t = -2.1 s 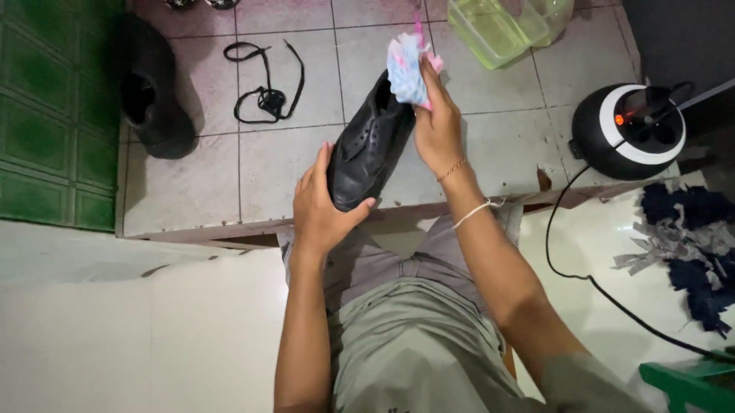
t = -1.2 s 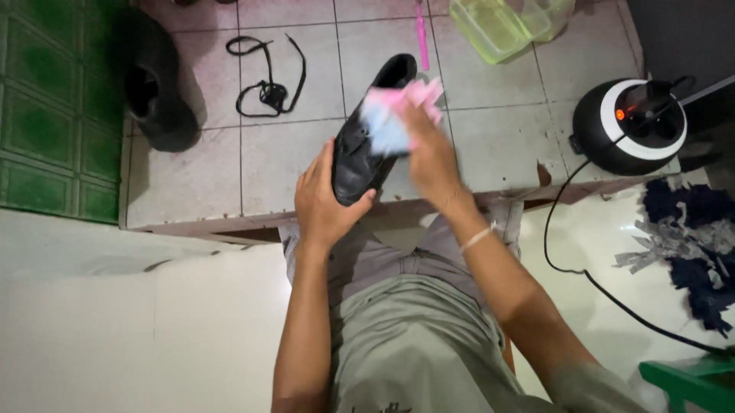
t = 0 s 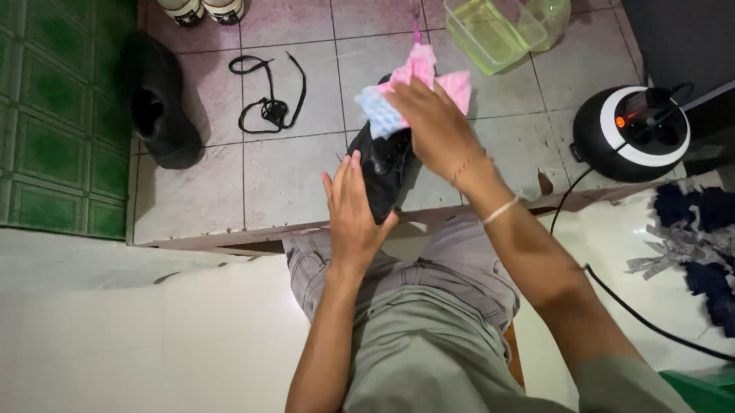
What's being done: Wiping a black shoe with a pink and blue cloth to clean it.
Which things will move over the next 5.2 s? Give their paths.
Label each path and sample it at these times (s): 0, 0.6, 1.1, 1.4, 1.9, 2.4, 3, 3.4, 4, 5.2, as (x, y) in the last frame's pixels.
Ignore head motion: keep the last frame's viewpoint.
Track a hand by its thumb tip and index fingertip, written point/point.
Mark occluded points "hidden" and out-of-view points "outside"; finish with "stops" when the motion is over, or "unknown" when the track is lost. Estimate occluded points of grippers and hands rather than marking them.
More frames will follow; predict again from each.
black leather shoe: (384, 155) (388, 148) (386, 143) (387, 118) (384, 141) (375, 157) (382, 160) (378, 171) (383, 164) (385, 165)
pink and blue cloth: (411, 94) (382, 72) (446, 80) (386, 149) (400, 133) (394, 112) (394, 143) (405, 136) (412, 138) (414, 140)
left hand: (391, 204)/(357, 159) (389, 210)/(354, 160) (383, 208)/(342, 154) (375, 200)/(330, 147) (357, 187)/(338, 148) (352, 190)/(341, 159) (360, 194)/(344, 162) (360, 197)/(347, 161) (368, 205)/(349, 160) (362, 198)/(349, 159)
right hand: (412, 114)/(384, 91) (401, 92)/(387, 74) (447, 98)/(451, 70) (408, 161)/(380, 145) (403, 151)/(378, 133) (398, 133)/(375, 117) (396, 162)/(375, 153) (410, 149)/(386, 139) (413, 160)/(385, 146) (415, 163)/(388, 151)

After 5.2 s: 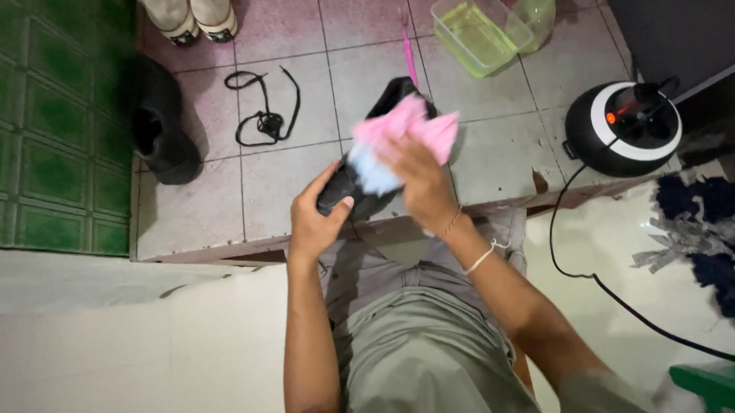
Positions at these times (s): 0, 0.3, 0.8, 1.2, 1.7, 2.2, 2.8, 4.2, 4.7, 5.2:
black leather shoe: (373, 166) (370, 159) (385, 134) (370, 172) (374, 164) (372, 161) (390, 164) (359, 165) (362, 159) (360, 152)
pink and blue cloth: (400, 140) (413, 113) (385, 163) (404, 149) (415, 143) (437, 95) (449, 112) (426, 152) (387, 153) (376, 153)
left hand: (352, 201)/(338, 163) (351, 199)/(339, 162) (360, 204)/(337, 162) (363, 213)/(342, 167) (370, 214)/(346, 168) (363, 209)/(335, 160) (371, 192)/(348, 163) (342, 172)/(315, 130) (388, 237)/(336, 179) (397, 221)/(341, 183)
right hand: (401, 163)/(374, 153) (419, 133)/(396, 118) (387, 185)/(358, 181) (412, 164)/(379, 156) (426, 164)/(401, 139) (440, 122)/(441, 85) (450, 138)/(460, 106) (431, 175)/(439, 150) (398, 176)/(380, 150) (387, 169)/(355, 156)

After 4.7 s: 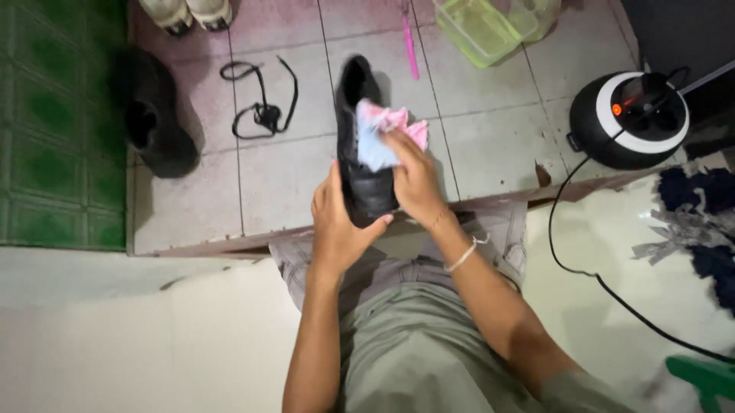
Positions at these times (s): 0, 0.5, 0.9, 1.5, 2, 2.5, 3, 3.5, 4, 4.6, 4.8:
black leather shoe: (362, 140) (360, 134) (358, 125) (361, 122) (359, 122) (354, 123) (352, 123) (359, 125) (354, 130) (354, 131) (358, 140)
pink and blue cloth: (387, 134) (376, 133) (378, 164) (386, 176) (377, 139) (372, 148) (401, 175) (403, 176) (396, 155) (406, 169) (433, 158)
left hand: (389, 220)/(335, 162) (398, 204)/(340, 166) (398, 204)/(347, 167) (399, 210)/(349, 169) (393, 204)/(349, 172) (395, 202)/(353, 174) (389, 213)/(356, 172) (367, 123)/(349, 116) (341, 125)/(345, 104) (343, 126)/(347, 109) (337, 128)/(339, 108)
right hand: (398, 158)/(380, 131) (388, 150)/(354, 137) (393, 190)/(355, 174) (401, 202)/(367, 188) (385, 167)/(356, 143) (383, 175)/(355, 151) (418, 197)/(380, 183) (417, 194)/(383, 180) (411, 169)/(375, 153) (422, 190)/(386, 179) (459, 163)/(438, 142)

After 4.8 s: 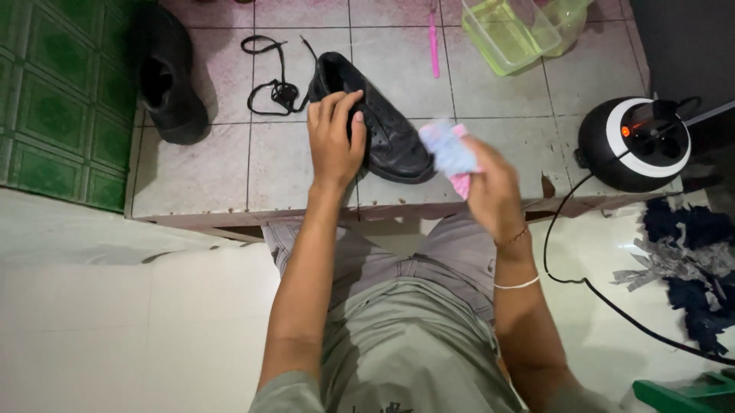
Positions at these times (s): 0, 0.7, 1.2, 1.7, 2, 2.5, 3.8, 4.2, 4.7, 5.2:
black leather shoe: (378, 126) (386, 136) (400, 151) (390, 141) (409, 116) (393, 118) (395, 115) (396, 120) (391, 110) (400, 99)
pink and blue cloth: (449, 154) (483, 137) (447, 120) (439, 99) (392, 148) (420, 132) (414, 138) (448, 91) (427, 69) (416, 116)
left hand: (359, 111)/(364, 92) (361, 155)/(334, 116) (365, 125)/(360, 149) (338, 118)/(356, 130) (340, 123)/(354, 135) (343, 123)/(353, 142) (347, 127)/(348, 153) (368, 129)/(351, 145) (351, 113)/(357, 128) (352, 121)/(359, 134)
right hand: (474, 161)/(456, 139) (482, 156)/(491, 130) (436, 138)/(422, 119) (437, 119)/(415, 99) (392, 163)/(362, 152) (420, 150)/(389, 140) (422, 152)/(395, 136) (460, 114)/(461, 80) (448, 88)/(427, 57) (428, 137)/(390, 121)

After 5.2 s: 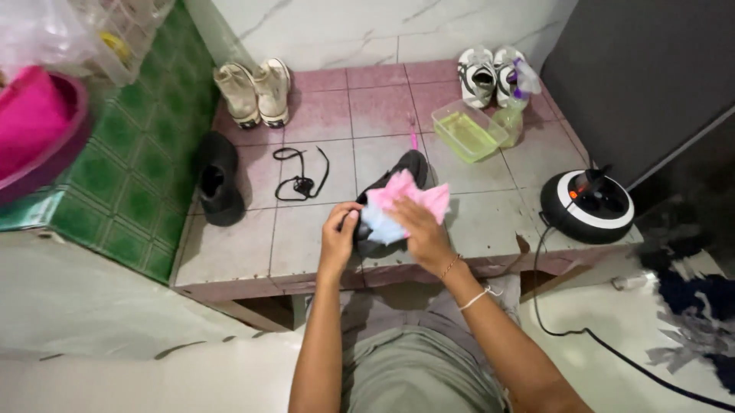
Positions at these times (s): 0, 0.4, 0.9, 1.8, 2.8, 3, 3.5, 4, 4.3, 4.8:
black leather shoe: (390, 195) (392, 196) (391, 196) (376, 211) (376, 211) (376, 211) (390, 200) (390, 190) (380, 194) (379, 192)
pink and blue cloth: (402, 204) (389, 224) (387, 219) (416, 210) (404, 199) (392, 188) (423, 174) (385, 210) (406, 192) (407, 194)
left hand: (355, 212)/(361, 222) (351, 219)/(359, 225) (349, 221)/(359, 225) (357, 251)/(363, 221) (352, 267)/(345, 236) (354, 266)/(343, 234) (386, 221)/(366, 209) (345, 208)/(346, 202) (347, 203)/(348, 201) (348, 205)/(350, 207)
right hand: (413, 219)/(383, 209) (394, 232)/(368, 222) (398, 229)/(363, 218) (426, 224)/(409, 203) (412, 207)/(397, 192) (407, 196)/(391, 180) (433, 191)/(417, 169) (392, 221)/(368, 214) (409, 205)/(388, 194) (416, 204)/(388, 191)

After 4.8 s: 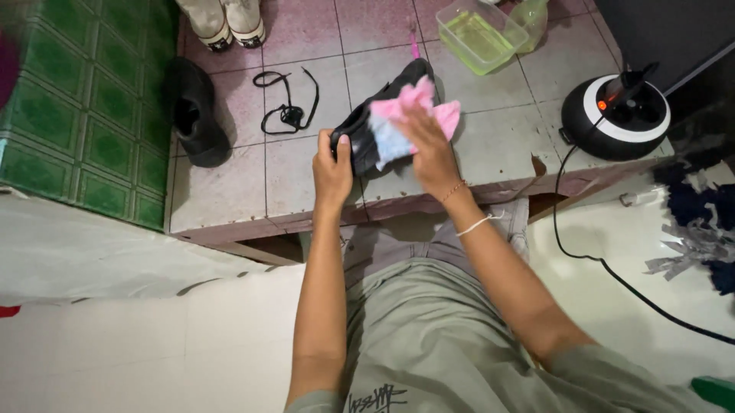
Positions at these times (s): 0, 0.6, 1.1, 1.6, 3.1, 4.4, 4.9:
black leather shoe: (377, 120) (386, 109) (403, 141) (410, 138) (382, 137) (389, 138) (394, 120)
pink and blue cloth: (409, 120) (377, 151) (432, 100) (453, 101) (414, 85) (453, 87) (386, 152)
left hand: (341, 137)/(344, 140) (346, 146)/(344, 141) (386, 176)/(366, 159) (393, 173)/(366, 156) (338, 153)/(342, 160) (338, 149)/(346, 156) (338, 152)/(347, 154)
right hand: (420, 133)/(387, 118) (384, 164)/(354, 156) (432, 119)/(411, 91) (462, 124)/(436, 100) (439, 94)/(415, 70) (472, 112)/(456, 73) (386, 166)/(363, 149)

